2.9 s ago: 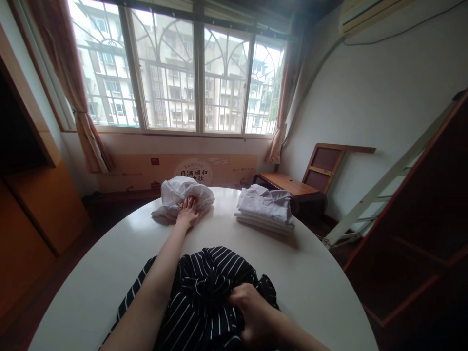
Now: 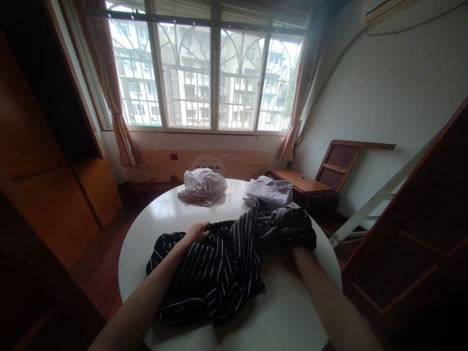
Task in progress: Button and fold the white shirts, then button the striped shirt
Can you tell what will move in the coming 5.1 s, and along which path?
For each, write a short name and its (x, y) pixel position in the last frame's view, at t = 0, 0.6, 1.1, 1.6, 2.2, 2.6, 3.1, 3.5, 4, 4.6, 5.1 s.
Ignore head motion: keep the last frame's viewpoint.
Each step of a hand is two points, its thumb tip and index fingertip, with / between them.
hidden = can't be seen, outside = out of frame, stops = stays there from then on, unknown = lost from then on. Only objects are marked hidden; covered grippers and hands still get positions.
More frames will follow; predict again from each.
black shirt with white stripes: (227, 261) (228, 257) (227, 260) (223, 263) (228, 264) (221, 253) (220, 254) (221, 247) (220, 252) stops
left hand: (211, 231)/(213, 230) (210, 229)/(209, 226) (211, 229)/(209, 226) (210, 230)/(210, 225) (222, 272)/(233, 247) (193, 214)/(192, 212) (205, 221)/(204, 213) (177, 205)/(178, 203) (181, 208)/(179, 207) (194, 218)/(193, 216) (201, 217)/(200, 209)

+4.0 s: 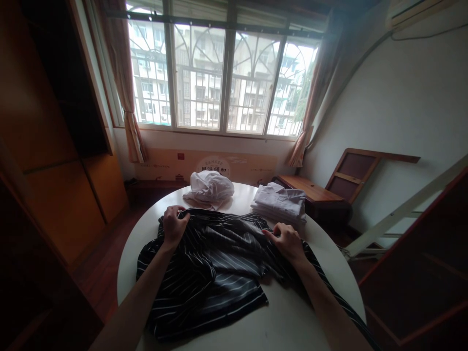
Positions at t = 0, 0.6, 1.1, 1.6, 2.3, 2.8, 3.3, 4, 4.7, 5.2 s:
black shirt with white stripes: (225, 265) (226, 267) (226, 268) (228, 267) (227, 268) (228, 270) (227, 273) stops
left hand: (186, 213)/(185, 211) (199, 224)/(198, 221) (206, 224)/(206, 215) (202, 221)/(200, 220) (205, 240)/(205, 234) (220, 229)/(217, 216) (212, 232)/(226, 229) (218, 247)/(224, 241) (236, 253)/(235, 247) (232, 245)/(232, 244)
right hand: (269, 231)/(274, 234) (265, 238)/(264, 237) (258, 231)/(259, 231) (261, 236)/(262, 237) (272, 233)/(263, 234) (251, 244)/(241, 234) (253, 251)/(250, 250) (247, 243)/(247, 242) (241, 248)/(241, 245) (242, 247)/(240, 247)

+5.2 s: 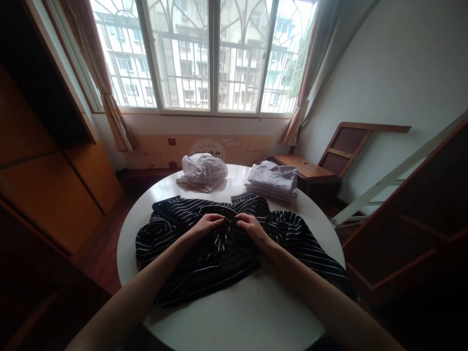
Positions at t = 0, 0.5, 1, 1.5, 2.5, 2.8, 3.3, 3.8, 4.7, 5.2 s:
left hand: (226, 221)/(226, 221) (227, 228)/(230, 223) (227, 229)/(230, 223) (227, 228)/(228, 222) (228, 228)/(226, 226) (228, 227)/(227, 226) (228, 228)/(228, 228) (230, 234)/(231, 226) (226, 227)/(229, 225) (227, 225)/(228, 222)
right hand: (236, 222)/(233, 223) (235, 224)/(232, 221) (236, 224)/(232, 222) (235, 223)/(233, 221) (232, 230)/(228, 226) stops

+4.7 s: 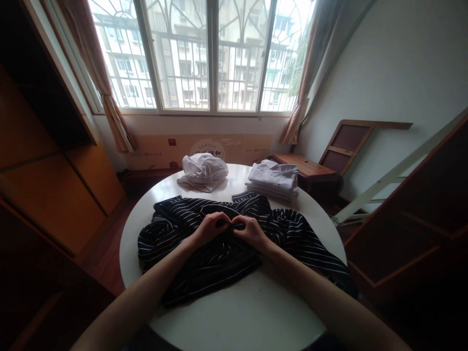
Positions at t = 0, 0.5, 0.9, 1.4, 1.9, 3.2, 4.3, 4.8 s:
black shirt with white stripes: (227, 248) (227, 248) (227, 248) (226, 248) (227, 248) (232, 234) (229, 242) (227, 245)
left hand: (227, 226)/(230, 224) (228, 224)/(229, 221) (230, 226)/(228, 223) (229, 226)/(229, 225) (229, 224)/(229, 224) (213, 215)/(208, 198) (218, 213)/(220, 196) (226, 232)/(226, 232)
right hand: (233, 229)/(231, 225) (236, 229)/(231, 224) (236, 224)/(233, 220) (234, 224)/(232, 222) (236, 224)/(234, 221) (284, 194)/(283, 195) (249, 208)/(244, 210) (249, 208)/(244, 204)

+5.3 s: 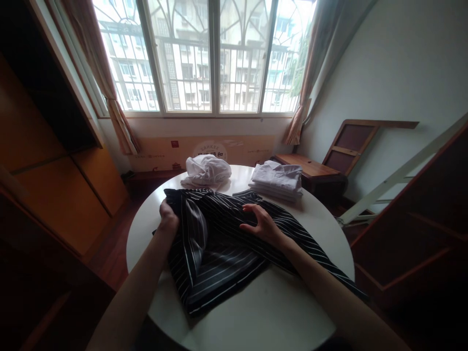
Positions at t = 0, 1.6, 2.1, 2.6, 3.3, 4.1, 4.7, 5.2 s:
black shirt with white stripes: (227, 244) (214, 224) (214, 232) (213, 237) (215, 233) (215, 235) (216, 236) (228, 268)
right hand: (243, 225)/(243, 209) (247, 216)/(242, 218) (252, 261)/(261, 260) (241, 252)/(241, 245) (254, 221)/(252, 221) (265, 211)/(263, 214) (239, 236)/(236, 232) (239, 245)/(231, 245)

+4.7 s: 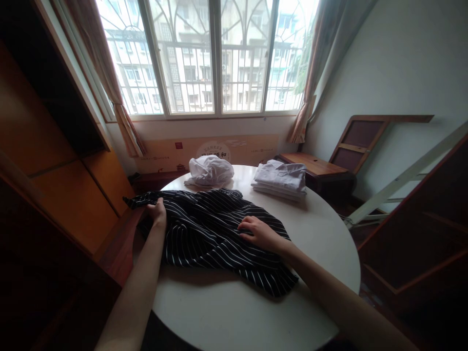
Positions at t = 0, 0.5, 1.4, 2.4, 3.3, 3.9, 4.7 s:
black shirt with white stripes: (218, 236) (230, 267) (234, 267) stops
left hand: (160, 197)/(155, 200) (208, 208)/(208, 204) (210, 203)/(211, 205) (221, 213)/(220, 211) (223, 216)/(223, 215) (222, 216)/(222, 215) (223, 211)/(222, 212)
right hand: (241, 235)/(238, 232) (239, 244)/(231, 244) (257, 228)/(260, 227) (235, 209)/(231, 206) (227, 219)/(228, 219) (229, 218)/(231, 217) (228, 222)/(231, 224)

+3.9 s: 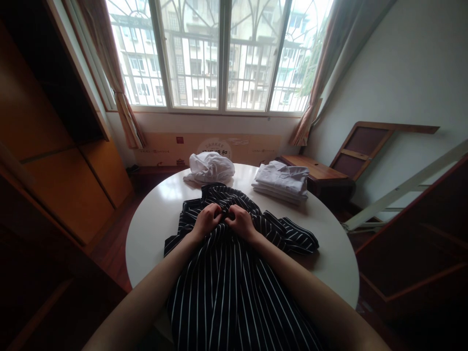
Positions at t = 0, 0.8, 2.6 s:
left hand: (221, 215)/(221, 215) (222, 210)/(221, 211) (170, 195)/(173, 185)
right hand: (228, 218)/(229, 217) (227, 221)/(230, 224) (263, 196)/(255, 203)

